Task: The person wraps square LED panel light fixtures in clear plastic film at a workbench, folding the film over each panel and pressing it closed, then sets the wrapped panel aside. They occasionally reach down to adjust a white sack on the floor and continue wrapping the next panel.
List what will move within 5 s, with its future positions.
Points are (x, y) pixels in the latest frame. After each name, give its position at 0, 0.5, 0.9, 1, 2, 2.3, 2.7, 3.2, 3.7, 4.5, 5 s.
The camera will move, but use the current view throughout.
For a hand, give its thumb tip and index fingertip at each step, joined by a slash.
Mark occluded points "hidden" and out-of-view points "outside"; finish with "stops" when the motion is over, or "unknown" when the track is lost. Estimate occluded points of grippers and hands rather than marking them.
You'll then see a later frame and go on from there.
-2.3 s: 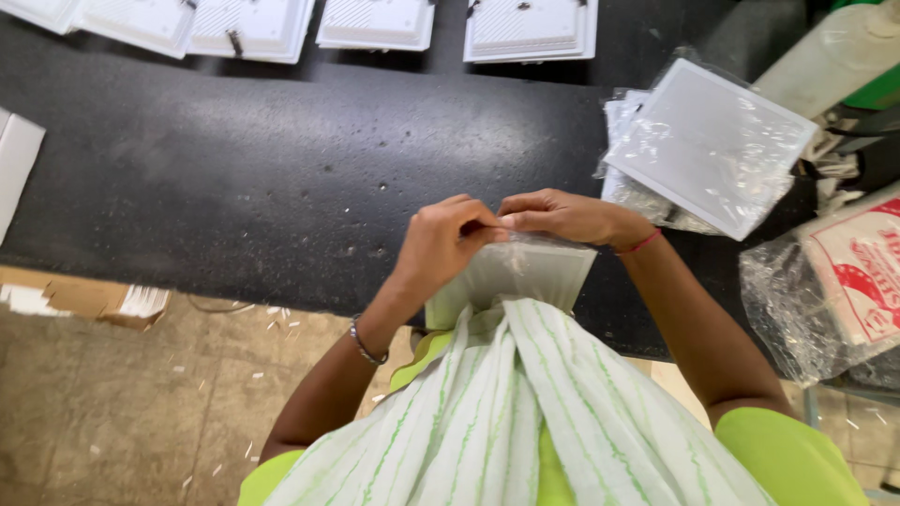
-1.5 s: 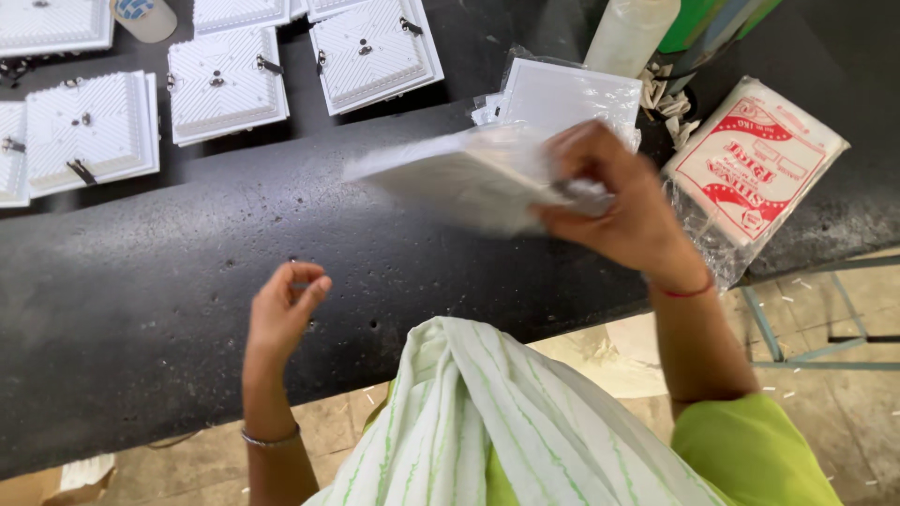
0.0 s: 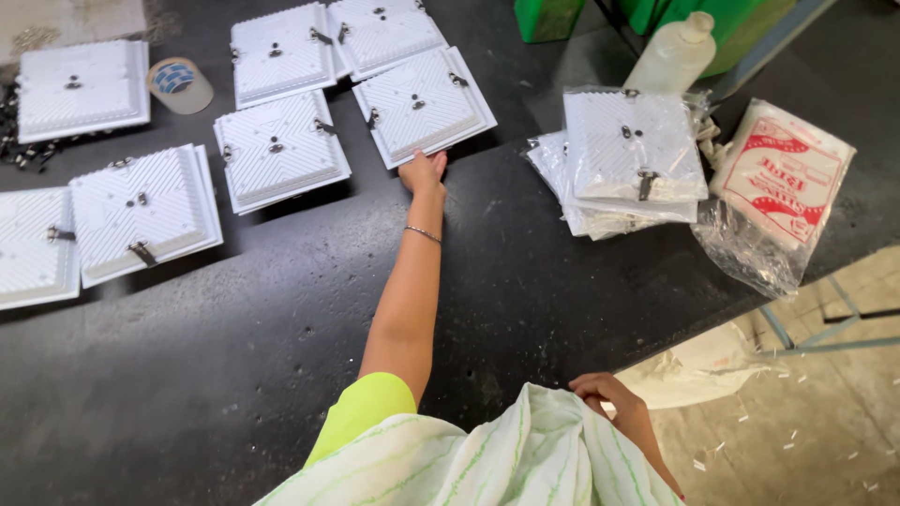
square white LED panel with black clips: (419, 104) (429, 181) (421, 280) (413, 282) (452, 286) stops
square white LED panel with black clips: (444, 132) (456, 205) (482, 266) (477, 263) (511, 263) stops
clear plastic film bag: hidden hidden hidden hidden hidden hidden hidden hidden (787, 361) (684, 304) (505, 315)
white woven sack: (689, 368) (689, 368) (689, 368) (689, 368) (711, 421) (751, 447) (842, 482) (731, 394) (699, 361) stops
left hand: (415, 140)/(417, 138) (413, 230)/(413, 223) (392, 341)/(395, 332) (383, 344)/(387, 335) (656, 379)/(674, 370) (701, 404)/(727, 387) (794, 441)/(818, 411) (710, 361)/(743, 323) (740, 368)/(751, 325) (572, 311)/(573, 296) (426, 414)/(403, 421)
right hand: (583, 394)/(577, 393) (632, 383)/(626, 378) (714, 389)/(712, 379) (688, 388)/(692, 370) (691, 493)/(674, 477) (700, 441)/(696, 425) (663, 374)/(664, 355) (677, 358)/(673, 348) (799, 367)/(786, 365) (804, 255)/(798, 282) (580, 196)/(594, 206)

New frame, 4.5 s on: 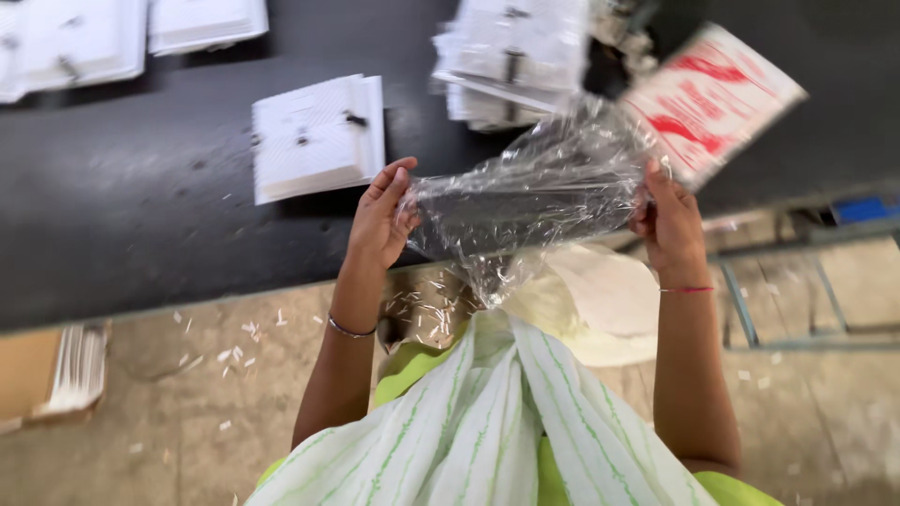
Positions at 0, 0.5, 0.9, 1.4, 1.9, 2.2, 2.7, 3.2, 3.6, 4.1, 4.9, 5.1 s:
square white LED panel with black clips: (309, 138) (309, 138) (309, 138) (337, 136) (361, 136) (399, 137) (318, 189) (278, 173) (244, 180) (191, 190) (180, 184) (150, 177)
clear plastic film bag: (527, 197) (318, 151) (118, 146) (150, 166) (163, 164) (166, 159) (175, 156) (134, 186) (103, 191) (141, 195) (201, 194) (171, 187)
left hand: (400, 173)/(413, 164) (208, 206)/(183, 204) (85, 204)/(65, 191) (131, 191)/(115, 181) (149, 204)/(154, 193) (169, 203)/(160, 166) (208, 227)/(205, 168) (212, 258)/(221, 184) (213, 237)/(207, 168) (235, 227)/(229, 163) (177, 242)/(169, 201) (169, 216)/(156, 190)
right hand: (656, 165)/(647, 195) (413, 51)/(429, 66) (262, 75)/(268, 60) (374, 121)/(411, 91) (399, 124)/(417, 106) (436, 126)/(432, 122) (351, 148)/(344, 147) (325, 159)/(319, 143) (281, 179)/(280, 154) (269, 185)/(266, 181) (220, 180)/(221, 173) (187, 164)/(176, 169)

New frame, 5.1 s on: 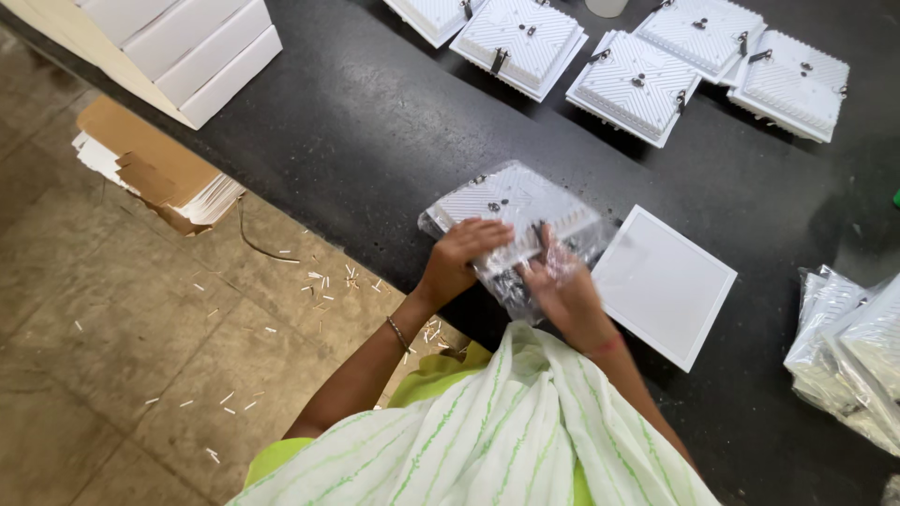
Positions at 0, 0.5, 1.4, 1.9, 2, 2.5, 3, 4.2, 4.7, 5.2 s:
square white LED panel with black clips: (513, 221) (519, 280) (519, 287) (548, 285) (538, 292) (520, 294) (539, 296) (529, 294) (508, 293) (698, 187)
clear plastic film bag: (515, 235) (525, 226) (543, 244) (561, 269) (551, 279) (532, 284) (550, 288) (533, 289) (514, 285) (704, 186)
left hand: (487, 249)/(507, 233) (481, 240)/(481, 231) (530, 217)/(530, 202) (533, 233)/(544, 226) (524, 236)/(538, 234) (527, 246)/(525, 226) (542, 284)/(543, 254) (527, 263)/(543, 259) (532, 265)/(526, 246) (495, 222)/(491, 191)
right hand: (555, 240)/(533, 228) (604, 211)/(589, 205) (571, 235)/(564, 219) (585, 225)/(571, 220) (580, 236)/(566, 231) (539, 246)/(522, 253) (547, 251)/(531, 253) (544, 242)/(529, 251) (527, 273)/(519, 255) (730, 242)/(723, 236)

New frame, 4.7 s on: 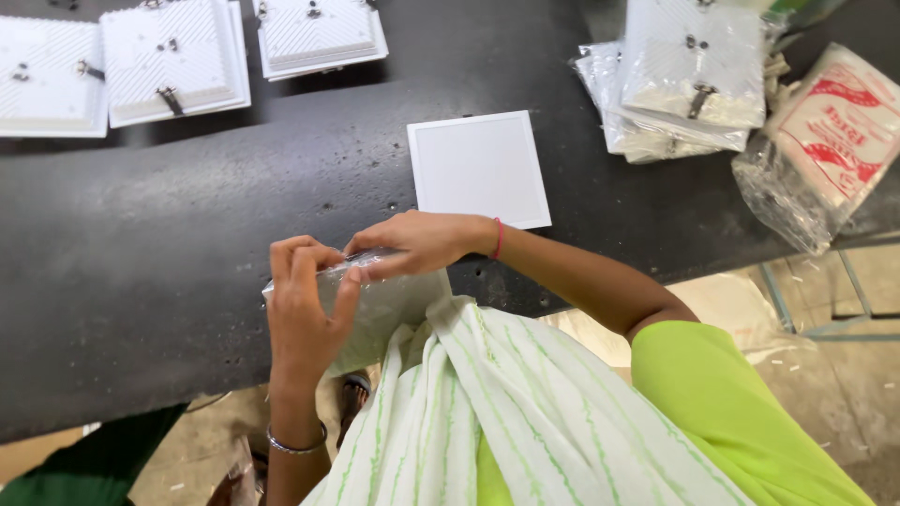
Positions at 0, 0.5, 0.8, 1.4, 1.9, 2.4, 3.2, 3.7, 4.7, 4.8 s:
square white LED panel with black clips: (368, 302) (440, 65) (509, 33) (521, 34) stops
clear plastic film bag: (366, 292) (444, 59) (514, 30) (529, 35) stops
clear plastic film bag: hidden hidden hidden hidden hidden hidden hidden hidden (848, 275) (783, 249)
white woven sack: (689, 320) (689, 320) (689, 320) (689, 320) (689, 320) (689, 318) (707, 396) (761, 439) (691, 310) (691, 310)
left hand: (358, 268)/(338, 257) (289, 265)/(255, 245) (317, 277)/(293, 256) (366, 284)/(354, 262) (459, 261)/(459, 243) (652, 351)/(663, 342) (687, 351)/(718, 341) (728, 372)/(765, 351) (721, 254)/(705, 235) (661, 221)/(651, 220)
right hand: (365, 273)/(354, 258) (502, 90)/(495, 88) (506, 46)/(506, 38) (526, 129)/(537, 115) (502, 216)/(507, 196) (650, 356)/(668, 337) (681, 419)/(668, 425) (697, 347)/(704, 336) outside (878, 200)/(887, 192)

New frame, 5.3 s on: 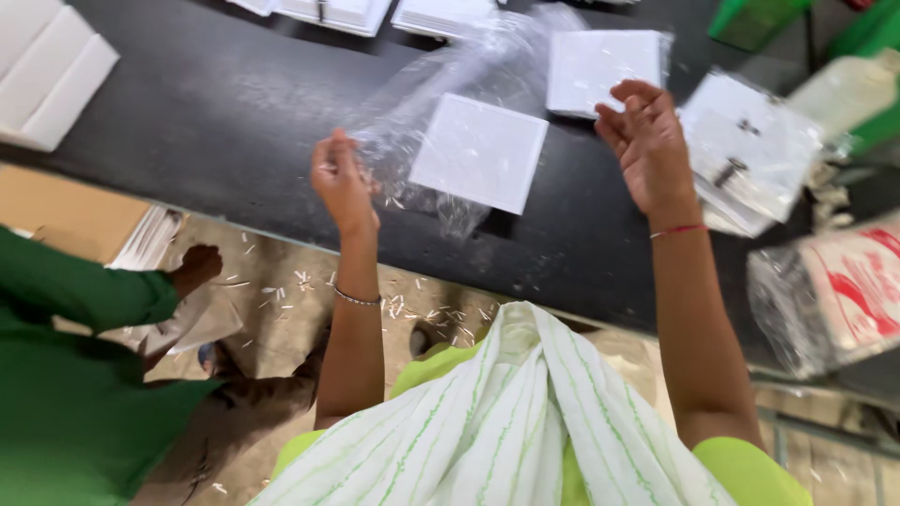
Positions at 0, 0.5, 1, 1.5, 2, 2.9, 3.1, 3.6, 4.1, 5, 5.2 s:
square white LED panel with black clips: (480, 152) (480, 152) (480, 152) (480, 152) (485, 132) (516, 180) (507, 184) (501, 164) (486, 185) (472, 150) (472, 143)
clear plastic film bag: (436, 119) (326, 129) (319, 120) (327, 120) (337, 109) (379, 115) (383, 115) (378, 135) (382, 150) (481, 155) (480, 151)
left hand: (344, 134)/(355, 149) (307, 193)/(275, 170) (332, 187)/(311, 169) (314, 155)/(313, 152) (348, 155)/(356, 144) (404, 177)/(434, 123) (406, 188)/(440, 135) (423, 221)/(449, 156) (459, 208)/(484, 154) (531, 218)/(580, 169) (519, 225)/(561, 175)
right hand: (628, 115)/(626, 100) (436, 203)/(434, 188) (381, 150)/(377, 145) (452, 174)/(458, 144) (467, 173)/(466, 146) (579, 153)/(564, 152) (563, 162)/(548, 161) (559, 164)/(549, 163) (543, 181)/(535, 181) (540, 175)/(522, 170) (517, 167)/(513, 156)

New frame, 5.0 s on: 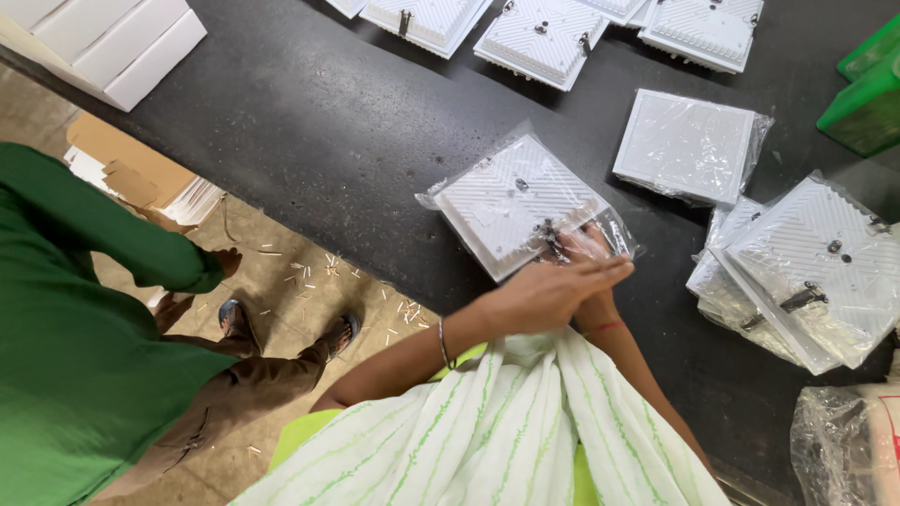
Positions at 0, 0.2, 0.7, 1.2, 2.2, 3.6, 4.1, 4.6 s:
square white LED panel with black clips: (517, 204) (519, 197) (515, 193) (543, 258) (550, 295) (551, 299) stops
clear plastic film bag: (526, 207) (526, 202) (522, 204) (552, 219) (556, 288) (554, 295) stops
left hand: (561, 291)/(627, 256) (546, 297)/(604, 259) (506, 240)/(531, 210) (508, 207)/(503, 204) (546, 247)/(556, 240) (605, 281)/(626, 283) (553, 265)/(573, 263) (556, 268)/(562, 261)
right hand: (583, 238)/(566, 227) (562, 222)/(560, 209) (562, 215)/(560, 203) (674, 197)/(672, 185) (568, 255)/(550, 250) (573, 282)/(567, 266) (567, 254)/(551, 256) (566, 255)/(552, 259)

